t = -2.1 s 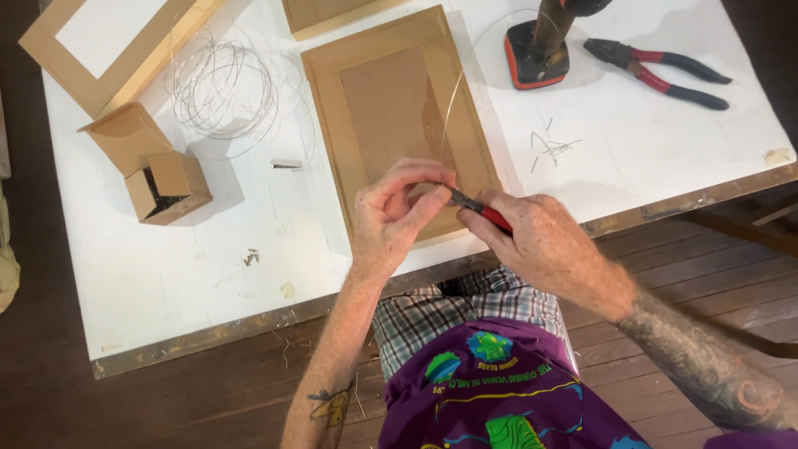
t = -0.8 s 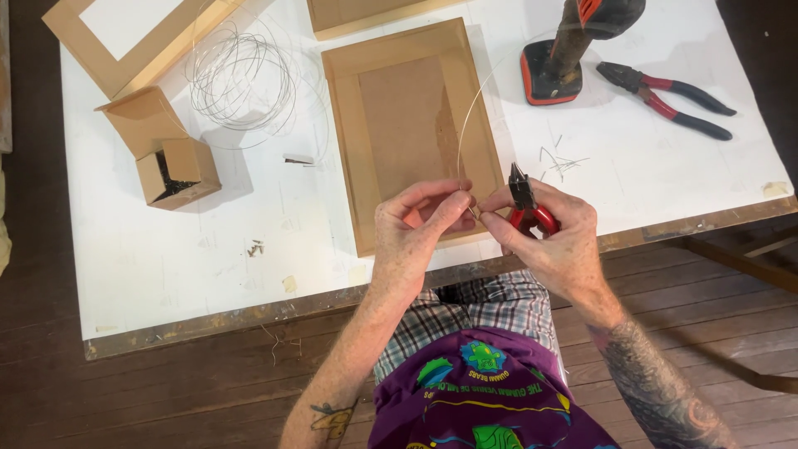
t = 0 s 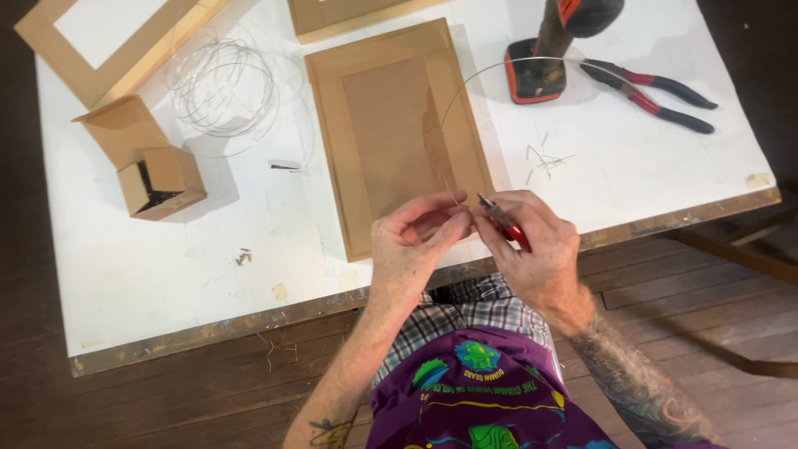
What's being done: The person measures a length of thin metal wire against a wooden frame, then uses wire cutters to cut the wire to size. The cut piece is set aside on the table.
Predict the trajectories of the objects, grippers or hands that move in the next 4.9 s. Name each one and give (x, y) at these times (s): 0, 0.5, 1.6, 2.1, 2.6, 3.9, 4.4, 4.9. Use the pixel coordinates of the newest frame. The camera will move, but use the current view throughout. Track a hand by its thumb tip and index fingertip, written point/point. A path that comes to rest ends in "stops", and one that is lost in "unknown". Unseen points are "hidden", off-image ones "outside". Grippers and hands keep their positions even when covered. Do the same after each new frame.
small red-handled pliers: (503, 221) (524, 215) (600, 193) (590, 195) (586, 211) (669, 134) (692, 151) (692, 151)
large red and black pliers: (642, 91) (642, 91) (642, 91) (642, 91) (642, 91) (642, 91) (640, 84) (692, 125)
length of thin metal wire: (494, 66) (609, 262) (457, 181) (404, 197) hidden (575, 192) (623, 177) (727, 136)
left hand: (473, 220)/(460, 195) (473, 227)/(469, 210) (505, 227)/(499, 204) (507, 231)/(508, 231) (496, 222)/(491, 224) (455, 215)/(449, 224) (470, 192)/(461, 204) (506, 176)/(501, 198)
right hand: (472, 212)/(479, 209) (480, 224)/(486, 216) (503, 215)/(507, 219) (509, 218)/(508, 224) (500, 223)/(511, 216) (619, 153)/(626, 141) (630, 104)/(660, 76) (682, 142)/(658, 147)

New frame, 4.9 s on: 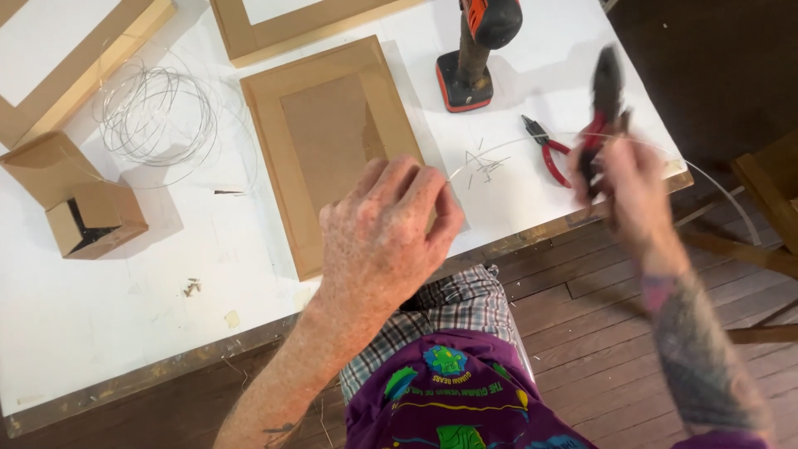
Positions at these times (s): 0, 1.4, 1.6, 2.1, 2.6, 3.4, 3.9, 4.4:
large red and black pliers: (601, 125) (498, 197) (496, 197) (492, 205) (493, 216) (484, 215) (479, 213) (487, 211)
length of thin metal wire: (611, 136) (667, 310) (670, 313) (675, 326) (675, 284) (640, 296) (615, 272) (619, 289)
left hand: (429, 186)/(425, 208) (462, 240)/(478, 267) (463, 240)/(474, 266) (467, 243)/(479, 272) (480, 262)/(490, 284) (468, 250)/(467, 278) (464, 261)/(469, 274) (477, 271)/(478, 265)
right hand: (595, 141)/(577, 147) (494, 160)/(482, 148) (494, 156)/(482, 149) (470, 156)/(475, 157) (485, 173)/(468, 184) (454, 162)/(462, 181) (447, 169)/(460, 176) (472, 152)/(480, 178)

